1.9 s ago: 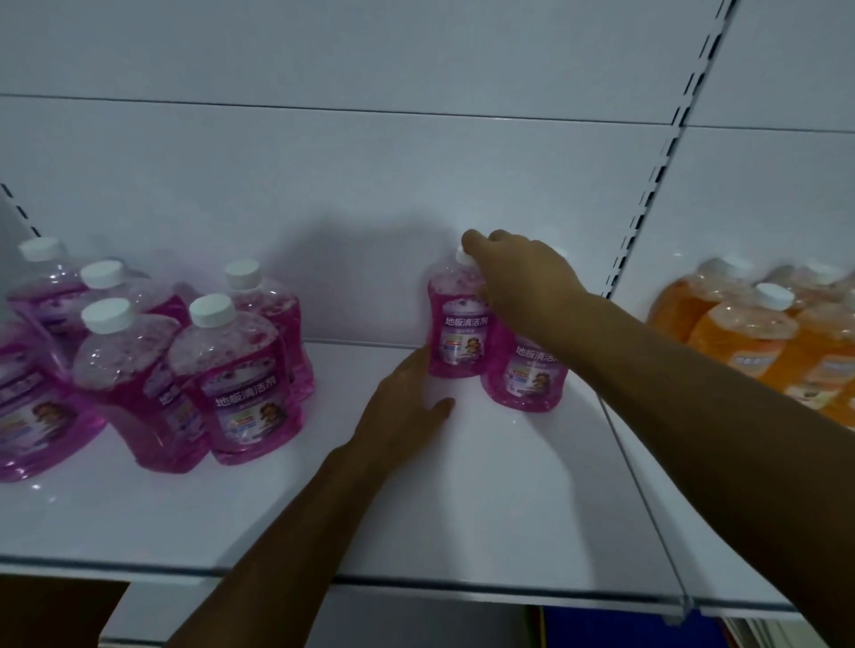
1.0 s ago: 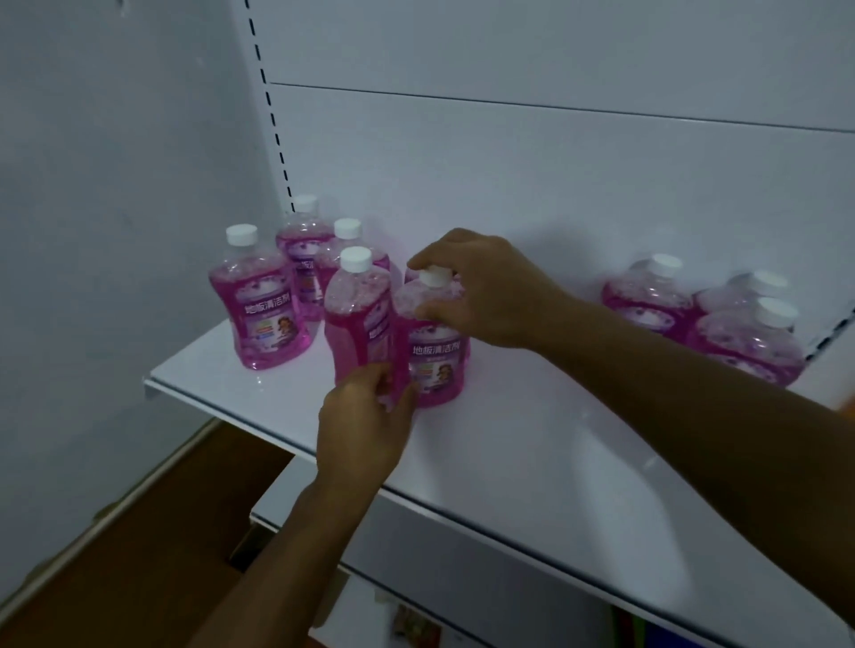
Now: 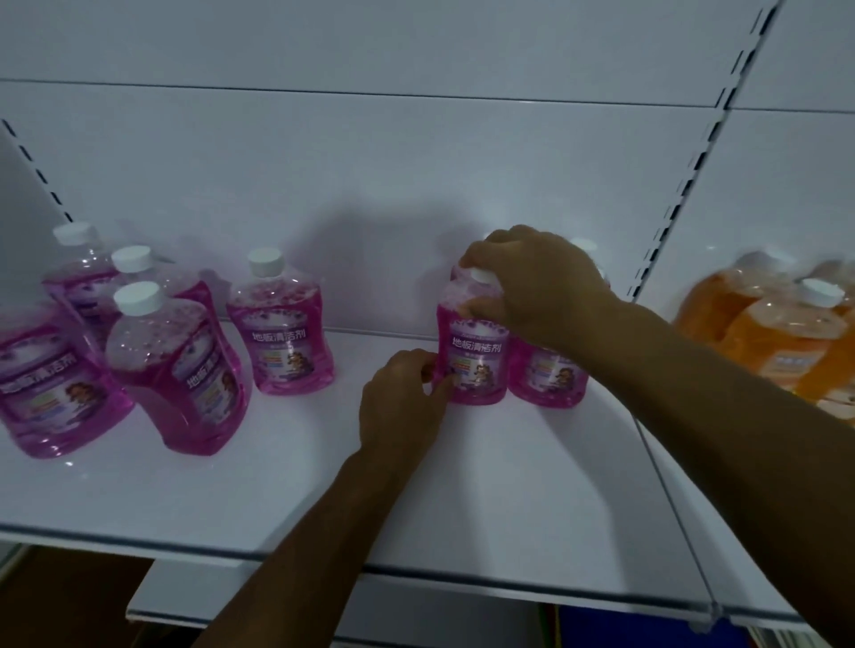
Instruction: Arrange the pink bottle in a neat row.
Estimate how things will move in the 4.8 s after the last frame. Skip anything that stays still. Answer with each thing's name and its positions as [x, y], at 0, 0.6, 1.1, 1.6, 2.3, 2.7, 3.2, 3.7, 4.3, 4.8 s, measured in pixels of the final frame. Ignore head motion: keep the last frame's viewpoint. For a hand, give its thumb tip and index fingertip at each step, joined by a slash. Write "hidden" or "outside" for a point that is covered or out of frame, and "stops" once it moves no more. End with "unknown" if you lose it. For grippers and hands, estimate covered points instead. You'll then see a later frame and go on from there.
pink cleaner bottle: [474, 342] [441, 341] stops
pink cleaner bottle: [281, 327] [281, 327] [310, 320] [402, 297] [405, 243] stops
pink cleaner bottle: [176, 371] [176, 371] [176, 371] [176, 371] [176, 371] [160, 371] [316, 341] [375, 324] [311, 322] [311, 322]
pink cleaner bottle: [168, 285] [168, 285] [168, 285] [168, 285] [168, 285] [168, 285] [168, 285] [168, 285] [168, 285] [190, 314]
left hand: [453, 372]/[438, 359] [311, 395]/[285, 368] [342, 395]/[296, 342] [392, 354]/[385, 321] [251, 416]/[250, 426] [187, 424]/[149, 413] [314, 392]/[300, 376] [369, 370]/[356, 362] [203, 391]/[188, 382] [215, 378]/[208, 328]
right hand: [459, 302]/[461, 259] [293, 294]/[277, 219] [308, 292]/[288, 244] [406, 259]/[391, 227] [205, 307]/[180, 244] [164, 344]/[178, 307] [335, 311]/[343, 290] [396, 295]/[411, 279] [194, 288]/[184, 215] [205, 290]/[201, 241]

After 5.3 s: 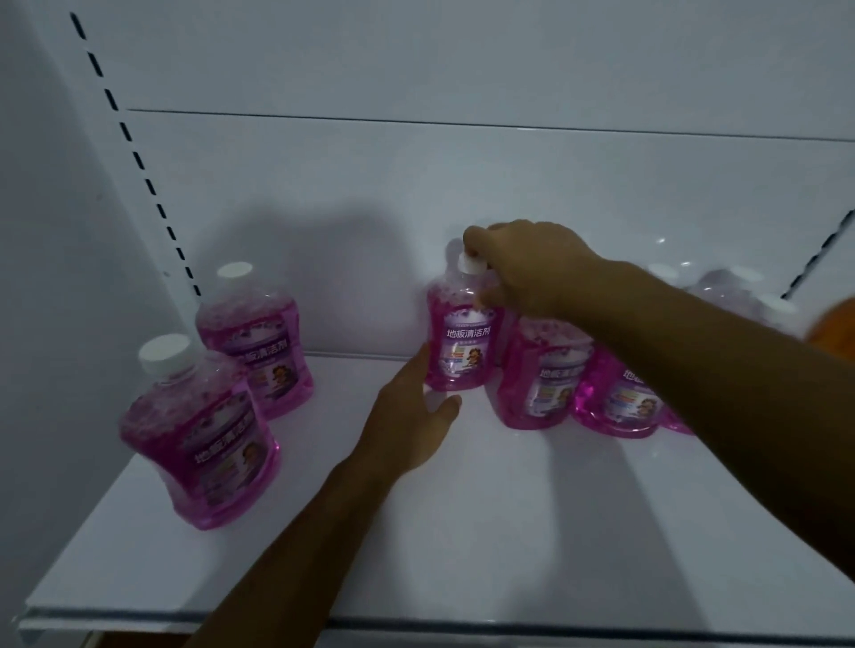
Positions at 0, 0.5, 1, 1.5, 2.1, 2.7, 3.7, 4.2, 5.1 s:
pink cleaner bottle: [464, 327] [467, 323] [468, 308] [468, 308] [468, 308] [468, 308] [468, 308] hidden hidden
pink cleaner bottle: [202, 434] [202, 434] [202, 434] [236, 424] [430, 371] [464, 359] [471, 367] stops
pink cleaner bottle: [255, 341] [255, 341] [255, 341] [255, 341] [255, 341] [255, 341] [255, 341] [326, 331] [394, 317]
left hand: [458, 394]/[446, 337] [462, 382]/[435, 325] [314, 440]/[316, 430] [246, 472]/[202, 444] [414, 401]/[397, 369] [448, 387]/[430, 359] [258, 392]/[199, 358] [320, 366]/[305, 332] [383, 355]/[373, 326]
right hand: [476, 294]/[474, 246] [475, 297]/[482, 241] [230, 372]/[219, 293] [206, 389]/[193, 337] [426, 325]/[406, 281] [465, 311]/[450, 280] [257, 311]/[240, 224] [345, 281]/[324, 252] [420, 265]/[402, 240]

